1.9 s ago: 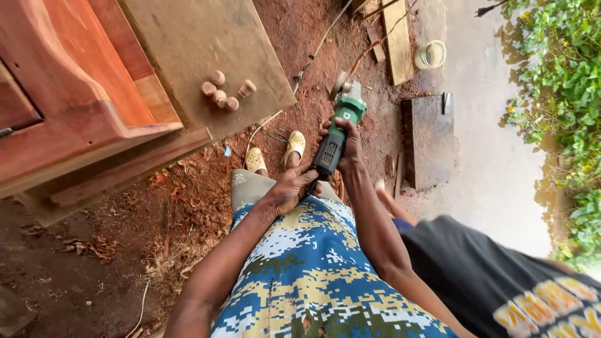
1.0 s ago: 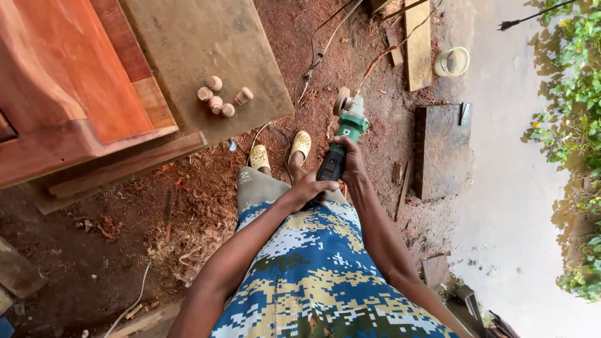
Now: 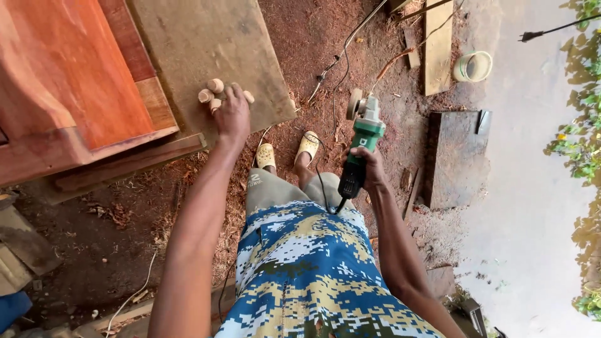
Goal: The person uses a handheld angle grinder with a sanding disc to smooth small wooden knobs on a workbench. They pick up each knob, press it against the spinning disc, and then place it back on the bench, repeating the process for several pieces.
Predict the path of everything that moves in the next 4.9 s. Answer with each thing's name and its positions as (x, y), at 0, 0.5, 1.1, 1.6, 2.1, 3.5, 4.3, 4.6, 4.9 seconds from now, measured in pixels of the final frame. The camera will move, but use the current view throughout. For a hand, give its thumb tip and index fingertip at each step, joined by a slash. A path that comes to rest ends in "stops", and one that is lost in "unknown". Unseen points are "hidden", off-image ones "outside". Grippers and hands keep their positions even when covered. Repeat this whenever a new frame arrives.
green angle grinder: (362, 141) (361, 146) (358, 147) (332, 121) (319, 110) stops
small wooden knob: (247, 97) (263, 89) (281, 85) (275, 86) stops
left hand: (241, 99)/(233, 86) (263, 98)/(258, 84) (278, 95)/(277, 82) (271, 97)/(268, 86) stops
right hand: (352, 151)/(355, 144) (347, 157)/(353, 148) (343, 159)/(351, 151) (322, 127)/(323, 125) (314, 121)/(313, 115) (312, 117)/(312, 114) (314, 123)/(314, 116) stops

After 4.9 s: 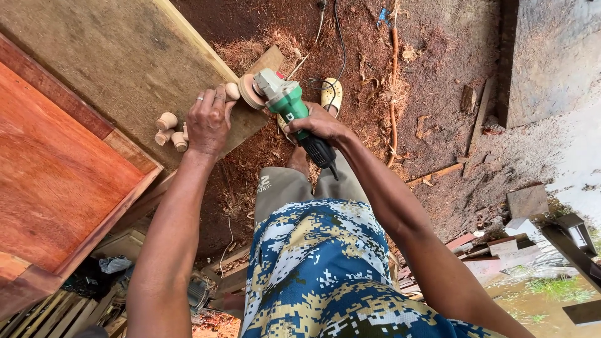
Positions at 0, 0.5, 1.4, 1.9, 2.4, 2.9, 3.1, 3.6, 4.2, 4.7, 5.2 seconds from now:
green angle grinder: (290, 110) (290, 106) (290, 106) (285, 104) (289, 105) (295, 105) (308, 108) (306, 111) (285, 106) (283, 104) (287, 104)
right hand: (287, 131)/(288, 119) (287, 127)/(289, 115) (287, 128)/(288, 116) (280, 130)/(282, 115) (285, 128)/(286, 114) (288, 127)/(291, 113) (302, 130)/(305, 114) (299, 133)/(303, 118) (279, 132)/(281, 115) (278, 132)/(280, 115) (283, 130)/(285, 114)

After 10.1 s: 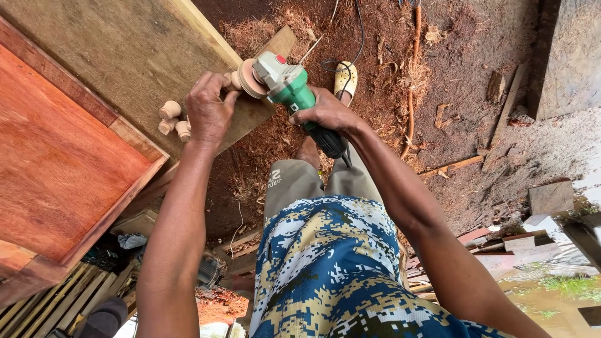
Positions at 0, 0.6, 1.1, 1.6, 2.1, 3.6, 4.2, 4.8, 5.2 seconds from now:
green angle grinder: (296, 97) (358, 119) (360, 147) (326, 118) (301, 114) (304, 110) (299, 106) (304, 108) (300, 104)
small wooden knob: (232, 81) (234, 134) (229, 115) (242, 84) stops
left hand: (237, 97)/(229, 90) (252, 135)/(225, 123) (244, 123)/(217, 114) (246, 97)/(239, 95) (248, 100)/(239, 91) (245, 101)/(236, 93) stops
right hand: (292, 123)/(294, 105) (342, 147)/(351, 127) (342, 167)/(352, 150) (311, 142)/(320, 124) (291, 139)/(298, 122) (298, 133)/(302, 115) stops

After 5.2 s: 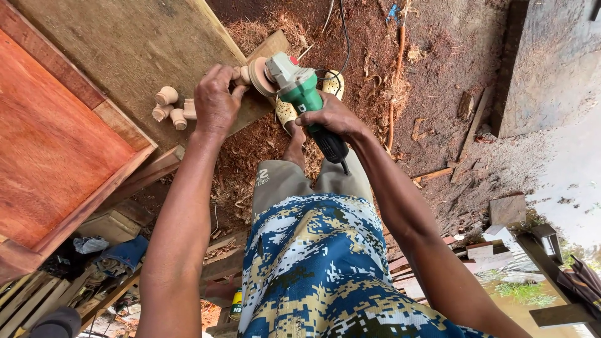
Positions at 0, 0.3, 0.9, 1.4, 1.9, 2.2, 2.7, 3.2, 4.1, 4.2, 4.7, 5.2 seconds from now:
green angle grinder: (303, 98) (302, 96) (310, 100) (302, 96) (304, 95) (302, 99) (304, 104) (322, 105) (372, 150) (366, 149) (334, 143) (329, 121)
small wooden knob: (241, 74) (241, 76) (245, 76) (242, 76) (244, 77) (241, 76) (242, 76) (244, 79) (137, 66) (146, 59) (125, 74) (125, 74)
small wooden knob: (190, 109) (190, 109) (190, 109) (190, 109) (190, 109) (190, 109) (190, 109) (190, 109) (190, 109) (190, 109) (197, 98) (206, 84)
left hand: (243, 92)/(237, 83) (243, 91)/(239, 83) (245, 92)/(237, 84) (243, 92)/(238, 84) (244, 91)/(239, 84) (243, 94)/(238, 84) (245, 87)/(236, 85) (252, 90)/(240, 74) (138, 74)/(105, 51) (138, 63)/(135, 55) (199, 102)/(187, 95) (211, 86)/(202, 66)
right hand: (297, 125)/(301, 107) (297, 122)/(300, 104) (302, 122)/(306, 107) (298, 120)/(301, 104) (298, 117)/(301, 103) (299, 125)/(302, 109) (299, 127)/(300, 111) (314, 125)/(317, 110) (344, 167)/(361, 151) (336, 166)/(353, 150) (309, 161)/(324, 144) (310, 143)/(323, 126)

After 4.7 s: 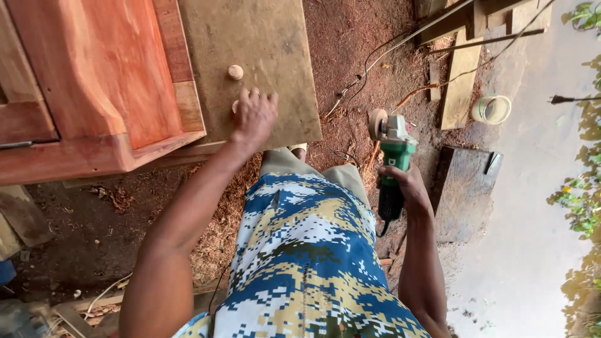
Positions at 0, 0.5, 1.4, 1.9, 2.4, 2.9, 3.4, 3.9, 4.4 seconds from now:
green angle grinder: (393, 161) (381, 153) (366, 148) (360, 144) (365, 145) (365, 146) (358, 143) (365, 148) (370, 148)
small wooden knob: (280, 107) (300, 99) (304, 96) (306, 102) stops
left hand: (272, 112)/(268, 103) (298, 102)/(302, 87) (295, 106)/(301, 96) (296, 112)/(303, 97) (301, 114)/(306, 102) (300, 116)/(301, 108) (300, 115)/(303, 104) (300, 113)/(311, 101) (303, 116)/(304, 103)
right hand: (372, 169)/(382, 163) (364, 163)/(372, 156) (356, 157)/(360, 149) (352, 151)/(352, 145) (355, 153)/(357, 147) (356, 155)/(356, 148) (350, 153)/(351, 146) (358, 158)/(359, 151) (361, 158)/(362, 151)

